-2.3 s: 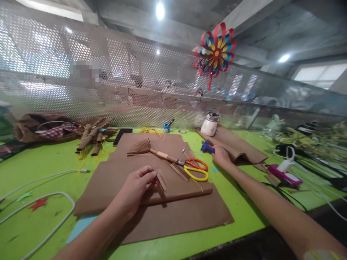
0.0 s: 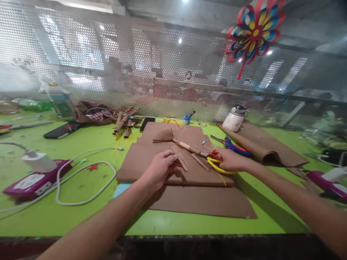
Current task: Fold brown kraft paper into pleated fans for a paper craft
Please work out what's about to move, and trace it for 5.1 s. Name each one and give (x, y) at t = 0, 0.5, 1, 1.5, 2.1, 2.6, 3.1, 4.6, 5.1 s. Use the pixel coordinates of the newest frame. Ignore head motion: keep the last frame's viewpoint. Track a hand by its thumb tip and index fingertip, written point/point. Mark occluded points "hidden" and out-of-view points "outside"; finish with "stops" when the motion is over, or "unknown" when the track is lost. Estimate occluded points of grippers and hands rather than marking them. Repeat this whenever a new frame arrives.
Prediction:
small pleated kraft paper piece: (182, 162) (180, 158) (175, 149) (164, 141) (166, 140) (167, 140) (168, 140) (171, 143) (171, 143)
red and yellow handled scissors: (214, 158) (256, 176) (264, 167) (203, 161) (205, 160) (206, 160) (205, 160) (205, 163) (205, 164)
left hand: (181, 156)/(178, 159) (178, 155)/(174, 156) (176, 149)/(173, 151) (165, 141)/(163, 145) (168, 141)/(166, 144) (168, 141)/(167, 143) (169, 141)/(168, 143) (169, 143)/(172, 147) (170, 144)/(172, 149)
right hand: (218, 164)/(211, 154) (265, 185)/(250, 168) (245, 174)/(239, 156) (199, 169)/(199, 154) (201, 172)/(202, 158) (201, 173)/(203, 157) (201, 174)/(202, 158) (201, 176)/(203, 159) (202, 176)/(203, 160)

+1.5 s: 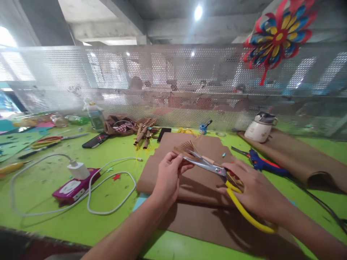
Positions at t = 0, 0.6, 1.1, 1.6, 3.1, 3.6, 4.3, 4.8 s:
small pleated kraft paper piece: (183, 154) (185, 153) (187, 153) (188, 153) (191, 156) (190, 157) (194, 164) (197, 166)
left hand: (185, 154)/(182, 158) (188, 154)/(185, 157) (188, 154)/(186, 156) (189, 155)/(187, 157) (189, 157)/(191, 161) (190, 157)/(192, 163) (194, 160)/(196, 166) (198, 162)/(202, 167)
right hand: (222, 187)/(222, 169) (225, 191)/(226, 174) (226, 192)/(226, 173) (226, 193)/(226, 173) (226, 195)/(227, 175) (227, 196)/(227, 177) (225, 197)/(225, 178) (224, 195)/(222, 178)

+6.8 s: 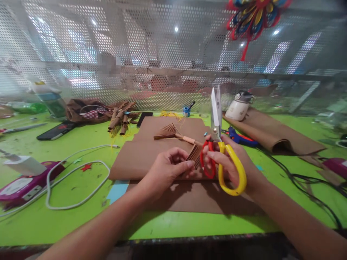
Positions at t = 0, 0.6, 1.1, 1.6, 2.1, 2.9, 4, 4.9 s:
small pleated kraft paper piece: (194, 156) (195, 158) (192, 161) (191, 165) (189, 165) (189, 164) (193, 156) (188, 149)
red and yellow handled scissors: (219, 146) (213, 153) (219, 155) (217, 159) (221, 162) (223, 162) (225, 152) (189, 178)
left hand: (197, 163)/(189, 161) (203, 171)/(192, 167) (187, 152)/(183, 158) (196, 158)/(196, 161) (186, 152)/(186, 159) (184, 146)/(184, 154) (176, 141)/(184, 150) (184, 150)/(196, 160)
right hand: (206, 153)/(207, 141) (202, 161)/(201, 147) (205, 163)/(203, 148) (203, 167)/(200, 151) (206, 171)/(203, 147) (207, 172)/(202, 148) (210, 160)/(206, 141) (195, 180)/(178, 159)

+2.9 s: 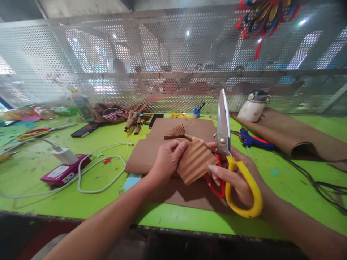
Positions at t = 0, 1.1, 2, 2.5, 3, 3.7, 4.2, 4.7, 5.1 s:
small pleated kraft paper piece: (195, 161) (199, 153) (195, 146) (189, 144) (172, 125) (175, 121) (175, 124) stops
red and yellow handled scissors: (229, 160) (232, 150) (194, 173) (194, 171) (219, 153) (203, 167) stops
left hand: (190, 144)/(191, 152) (184, 139)/(191, 147) (190, 147)/(202, 157) (185, 143)/(193, 145) (168, 128)/(174, 131) (175, 123)/(179, 120) (174, 125)/(179, 122) (174, 125)/(179, 122) (174, 126)/(179, 135)
right hand: (212, 168)/(209, 146) (216, 158)/(213, 140) (201, 176)/(185, 155) (202, 172)/(189, 157) (210, 148)/(202, 148) (190, 169)/(188, 160) (193, 167)/(187, 157) (191, 167)/(187, 163) (192, 164)/(190, 166)

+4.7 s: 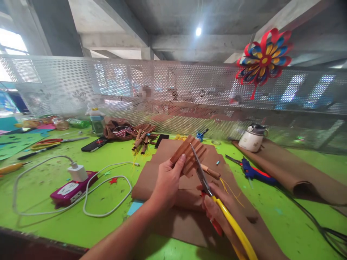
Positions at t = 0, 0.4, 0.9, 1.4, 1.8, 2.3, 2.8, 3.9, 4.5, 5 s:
small pleated kraft paper piece: (188, 155) (188, 155) (186, 156) (194, 166) (193, 167) (197, 169) (200, 170) (201, 170) (201, 172) (195, 172)
red and yellow handled scissors: (213, 198) (213, 199) (213, 198) (214, 195) (215, 195) (217, 194) (218, 193) hidden hidden (227, 186)
left hand: (189, 157)/(192, 153) (188, 157)/(192, 164) (188, 158)/(191, 160) (194, 165)/(201, 179) (195, 166)/(201, 181) (198, 169)/(203, 180) (199, 171)/(201, 196) (200, 171)/(201, 202) (200, 172)/(200, 201) (195, 172)/(198, 182)
right hand: (203, 199)/(198, 193) (207, 197)/(201, 196) (205, 193)/(203, 200) (210, 191)/(200, 194) (207, 191)/(201, 197) (209, 189)/(203, 185) (212, 190)/(207, 180) unknown

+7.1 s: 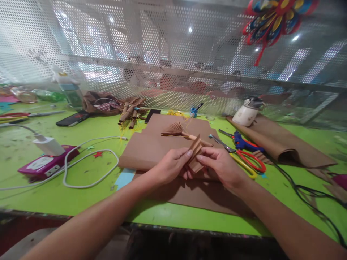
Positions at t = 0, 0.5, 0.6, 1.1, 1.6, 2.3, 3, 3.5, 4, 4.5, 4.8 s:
small pleated kraft paper piece: (195, 155) (198, 155) (198, 155) (198, 159) (210, 177) (208, 165) (200, 155) (199, 155) (198, 153) stops
left hand: (198, 154)/(201, 166) (203, 161)/(205, 173) (203, 162)/(204, 175) (202, 166)/(200, 189) (206, 180)/(208, 205) (203, 163)/(201, 175) (199, 160)/(198, 172) (198, 158)/(197, 169) (199, 160)/(199, 170) stops
right hand: (196, 158)/(194, 161) (196, 159)/(199, 163) (197, 158)/(200, 163) (198, 160)/(202, 169) (204, 170)/(197, 166) (204, 151)/(205, 155) (199, 156)/(205, 165) (200, 159)/(205, 166) (198, 158)/(201, 163) (197, 157)/(201, 163) (197, 158)/(201, 166)

